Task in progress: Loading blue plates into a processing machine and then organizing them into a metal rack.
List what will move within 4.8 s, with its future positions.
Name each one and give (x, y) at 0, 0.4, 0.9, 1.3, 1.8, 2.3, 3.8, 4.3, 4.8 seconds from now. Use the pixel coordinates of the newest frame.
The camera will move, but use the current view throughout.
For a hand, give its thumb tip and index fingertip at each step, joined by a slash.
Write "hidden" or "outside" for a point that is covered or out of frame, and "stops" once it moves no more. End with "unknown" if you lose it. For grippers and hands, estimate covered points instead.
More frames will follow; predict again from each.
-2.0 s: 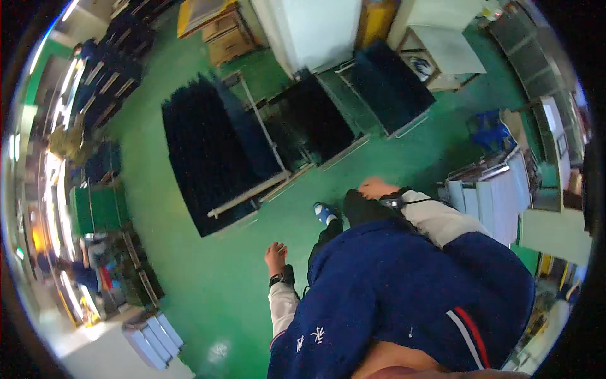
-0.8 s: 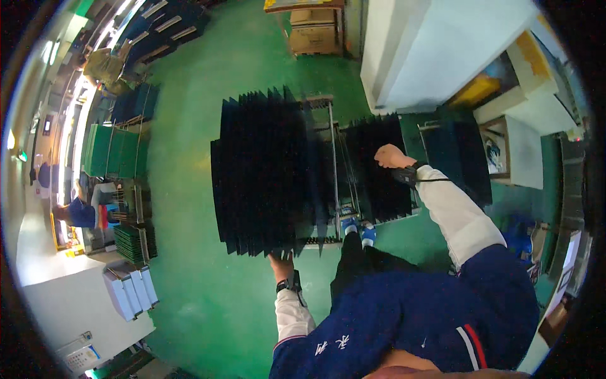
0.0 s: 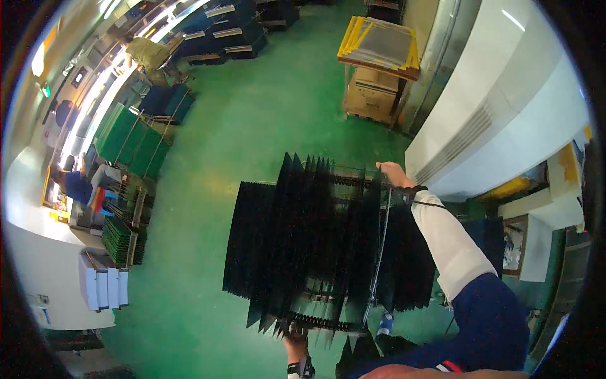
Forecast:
metal rack of blue plates: (322, 246) (322, 253) (346, 271) (382, 296) (436, 334) (468, 358) (539, 299) (549, 274) (549, 250)
left hand: (285, 332)/(287, 325) (283, 329)/(284, 322) (272, 323)/(276, 319) (296, 315)/(297, 311) (379, 317)/(383, 311) (490, 316)/(491, 315) (553, 254)/(552, 257) (557, 231)/(558, 234) (543, 230)/(543, 224)
right hand: (371, 167)/(373, 170) (365, 175)/(361, 173) (417, 223)/(415, 214) (466, 284)/(464, 280) (475, 357)/(473, 354) outside (524, 346)/(522, 344) (540, 322)/(537, 321) (555, 280)/(552, 279)

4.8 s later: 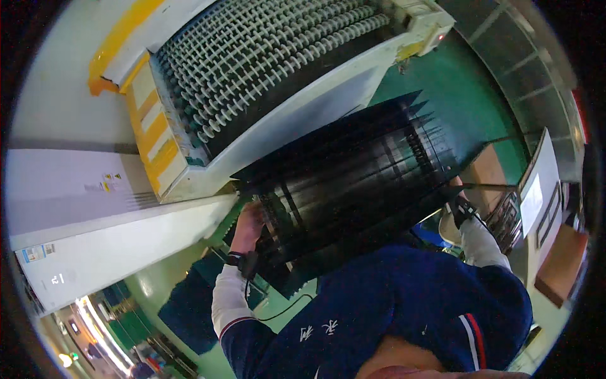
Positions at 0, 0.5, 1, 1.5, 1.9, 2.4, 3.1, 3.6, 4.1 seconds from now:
metal rack of blue plates: (348, 188) (351, 188) (338, 173) stops
blue plate: hidden hidden hidden (354, 210) (361, 212) (351, 207) (302, 59) (245, 26) (232, 16)
left hand: (261, 218)/(263, 205) (259, 210)/(265, 203) (261, 222)/(264, 217) (313, 296)/(315, 295) (347, 307)/(349, 305) (335, 298)/(336, 294) (334, 290)/(333, 286) (347, 306)/(350, 300) (347, 304)/(350, 301)
right hand: (445, 173)/(440, 173) (438, 153)/(432, 156) (460, 129)/(455, 130) (381, 223)/(378, 212) (373, 205)/(372, 196) (444, 164)/(436, 137) (371, 50)/(367, 47) (283, 23)/(286, 31) (274, 43)/(268, 29)

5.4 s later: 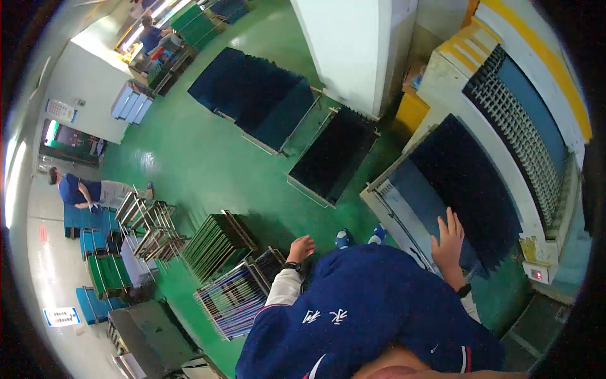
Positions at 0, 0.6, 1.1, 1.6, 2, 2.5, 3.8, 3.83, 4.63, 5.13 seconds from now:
blue plate: (426, 204) (430, 208) (466, 209) (527, 158) (521, 153) (518, 148) (518, 135) stops
left hand: (307, 235)/(309, 236) (296, 246)/(299, 247) (299, 245)/(300, 243) (310, 226)/(311, 225) (313, 229)/(312, 223) (315, 225)/(316, 224) (312, 234)/(314, 234) (312, 234)/(314, 234) (297, 245)/(301, 246) (291, 253)/(294, 254)
right hand: (438, 235)/(443, 218) (444, 220)/(451, 215) (490, 219)/(497, 218) (549, 229)/(545, 223) (524, 200)/(522, 201) (521, 191)/(516, 192) (462, 197)/(461, 194) (457, 201)/(457, 196) (449, 210)/(456, 205) (454, 208)/(463, 200)

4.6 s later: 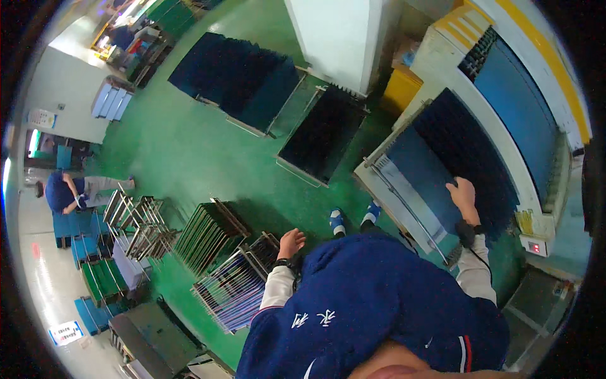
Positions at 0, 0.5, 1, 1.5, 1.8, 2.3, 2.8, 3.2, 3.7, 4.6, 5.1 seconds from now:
left hand: (295, 228)/(298, 229) (290, 236)/(292, 237) (300, 260)/(304, 252) (293, 284)/(298, 258) (290, 291)/(293, 250) (294, 289)/(308, 246) (293, 290)/(309, 246) (293, 286)/(312, 245) stops
right hand: (448, 185)/(456, 181) (454, 184)/(462, 176) (456, 181)/(465, 174) (457, 181)/(465, 176) (455, 181)/(466, 174) (456, 180)/(464, 173) stops

